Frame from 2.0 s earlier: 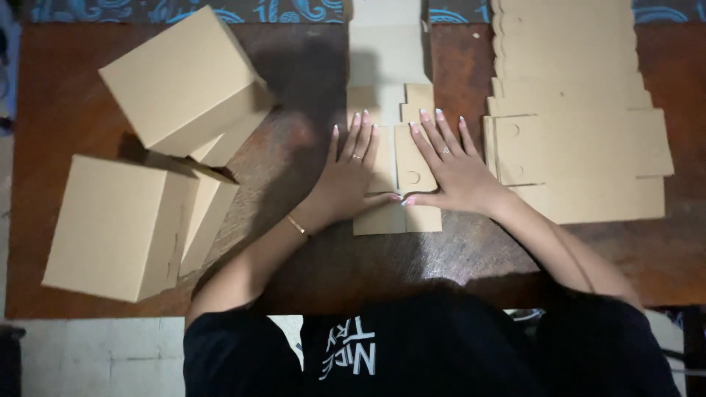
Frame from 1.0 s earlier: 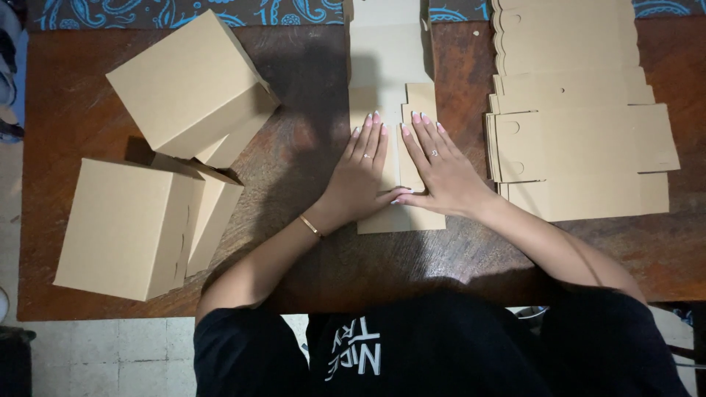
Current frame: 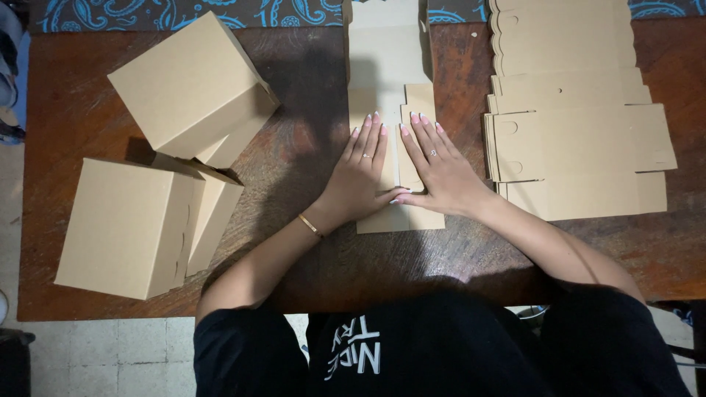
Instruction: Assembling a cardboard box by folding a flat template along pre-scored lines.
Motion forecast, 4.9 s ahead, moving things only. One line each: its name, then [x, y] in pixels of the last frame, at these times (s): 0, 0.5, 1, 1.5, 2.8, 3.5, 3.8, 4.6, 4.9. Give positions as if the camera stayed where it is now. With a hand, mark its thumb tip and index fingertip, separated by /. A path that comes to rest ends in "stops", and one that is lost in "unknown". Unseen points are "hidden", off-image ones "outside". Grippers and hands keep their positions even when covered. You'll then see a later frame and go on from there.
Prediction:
brown cardboard box template with white interior: [394, 111] [394, 112] [395, 112] [392, 117] [399, 112] [396, 112] [390, 119] [366, 144] [366, 150]
left hand: [408, 197]/[385, 130] [408, 196]/[385, 130] [409, 196]/[386, 127] [385, 34]/outside [350, 26]/[341, 1] [341, 26]/outside [402, 28]/outside [382, 45]/[382, 40] [388, 53]/[383, 21]

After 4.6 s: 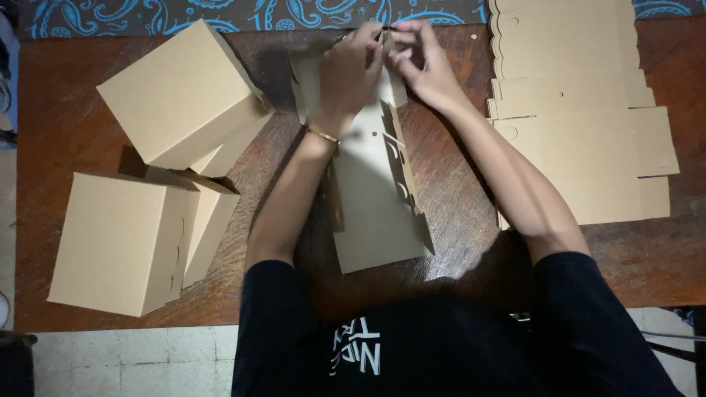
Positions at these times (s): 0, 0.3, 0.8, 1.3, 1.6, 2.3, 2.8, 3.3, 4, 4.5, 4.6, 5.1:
brown cardboard box template with white interior: [364, 149] [364, 154] [368, 155] [373, 153] [375, 152] [378, 155] [377, 152] [377, 153] [379, 151] [379, 152] [378, 152] [382, 146]
left hand: [380, 47]/[379, 42] [386, 55]/[380, 21] [386, 60]/[386, 32] [389, 57]/[388, 27] [389, 57]/[387, 26] [395, 57]/[399, 24] [391, 57]/[388, 26] [397, 61]/[390, 31] [397, 60]/[396, 35] stops
right hand: [391, 54]/[397, 27] [394, 48]/[398, 54] [402, 48]/[402, 54] [405, 47]/[406, 50] [404, 46]/[406, 50] [399, 50]/[407, 58] [400, 45]/[412, 56] [400, 44]/[413, 57] [403, 39]/[421, 56] [404, 36]/[413, 55] [404, 35]/[414, 54] [412, 35]/[413, 44]

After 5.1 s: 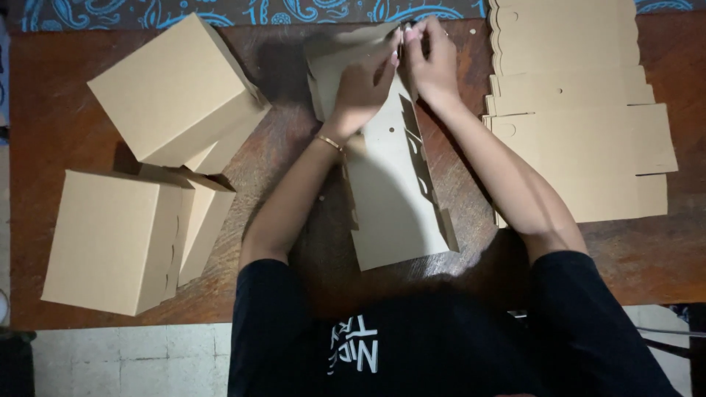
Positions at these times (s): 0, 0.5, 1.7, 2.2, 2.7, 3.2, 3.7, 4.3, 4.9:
brown cardboard box template with white interior: [382, 144] [390, 150] [401, 150] [403, 146] [395, 141] [401, 156] [411, 140] [412, 144] [429, 137]
left hand: [394, 61]/[399, 31] [401, 78]/[417, 32] [409, 94]/[413, 39] [411, 94]/[403, 43] [398, 65]/[402, 37] [411, 75]/[409, 47] [375, 37]/[360, 18] [358, 45]/[332, 68] [367, 50]/[343, 76]
right hand: [411, 32]/[412, 42] [415, 30]/[427, 44] [415, 35]/[426, 48] [404, 40]/[422, 51] [427, 37]/[434, 43] [421, 45]/[433, 67] [441, 27]/[452, 47] [433, 35]/[451, 45] [455, 33]/[457, 37]

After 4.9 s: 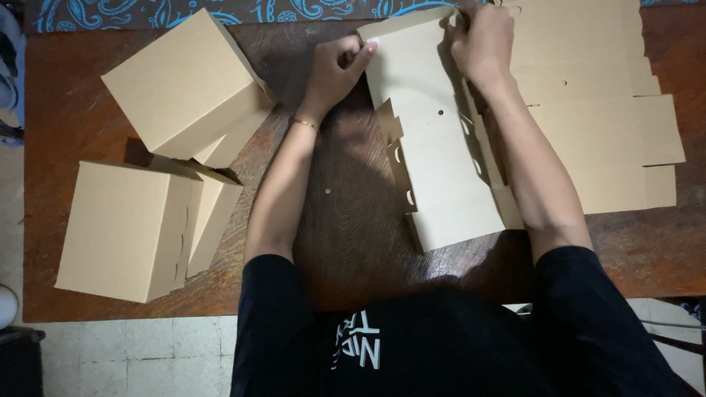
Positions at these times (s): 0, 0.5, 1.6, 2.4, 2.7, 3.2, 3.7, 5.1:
brown cardboard box template with white interior: [435, 130] [414, 164] [405, 175] [406, 177] [408, 178] [408, 178] [409, 178] [418, 153]
left hand: [373, 43]/[349, 69] [368, 64]/[366, 62] [369, 70]/[376, 68] [374, 67]/[380, 69] [377, 72]/[377, 73] [375, 71]/[377, 75] [371, 71]/[379, 73] [363, 49]/[367, 56]
right hand: [460, 27]/[462, 31] [414, 37]/[423, 50] [379, 77]/[385, 72] [389, 70]/[394, 68] [388, 73]/[391, 67] [387, 77]/[394, 73] [387, 75]/[393, 69] [407, 54]/[422, 47]

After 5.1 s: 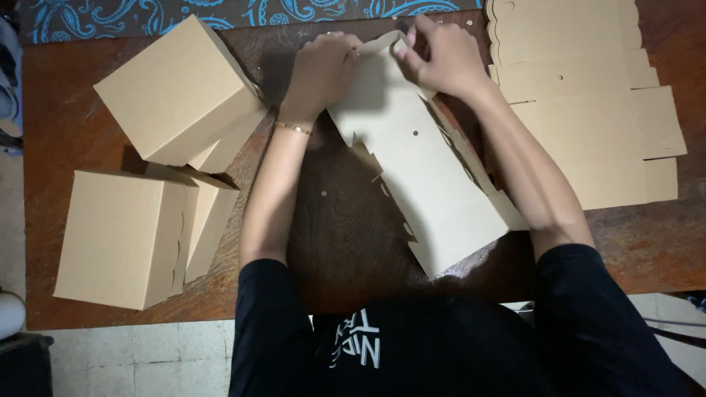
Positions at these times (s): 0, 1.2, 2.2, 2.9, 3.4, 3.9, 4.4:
brown cardboard box template with white interior: [416, 152] [418, 150] [393, 161] [376, 168] stops
left hand: [357, 50]/[361, 56] [359, 50]/[365, 48] [362, 57]/[360, 59] [374, 57]/[374, 59] [372, 57]/[374, 60] [380, 57]/[384, 64] [381, 57]/[379, 63]
right hand: [402, 53]/[417, 45] [400, 44]/[422, 32] [385, 71]/[389, 54] [388, 66]/[390, 55] [383, 66]/[392, 59] [394, 66]/[400, 52] [395, 60]/[403, 51]

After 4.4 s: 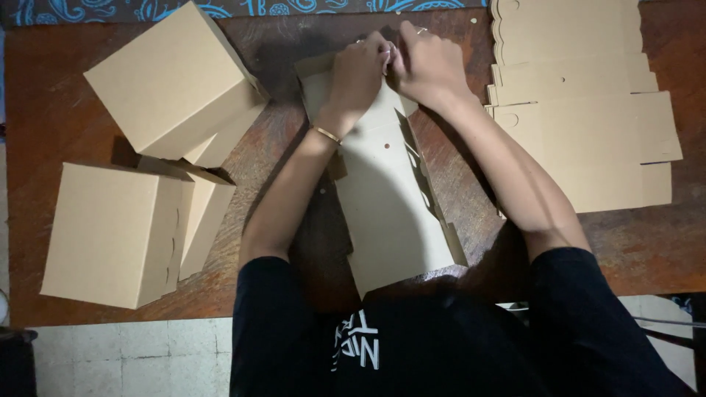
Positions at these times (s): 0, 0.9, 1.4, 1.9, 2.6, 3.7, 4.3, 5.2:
brown cardboard box template with white interior: [378, 163] [430, 129] [424, 134] [438, 136] [440, 153] [430, 149] [435, 149] [430, 155]
left hand: [384, 51]/[381, 57] [374, 35]/[348, 59] [372, 42]/[346, 64] [380, 55]/[367, 62] [388, 49]/[371, 60] [373, 35]/[381, 48] [390, 43]/[380, 60] [386, 45]/[367, 67]
right hand: [398, 54]/[407, 45] [452, 20]/[454, 31] [451, 31]/[456, 36] unknown

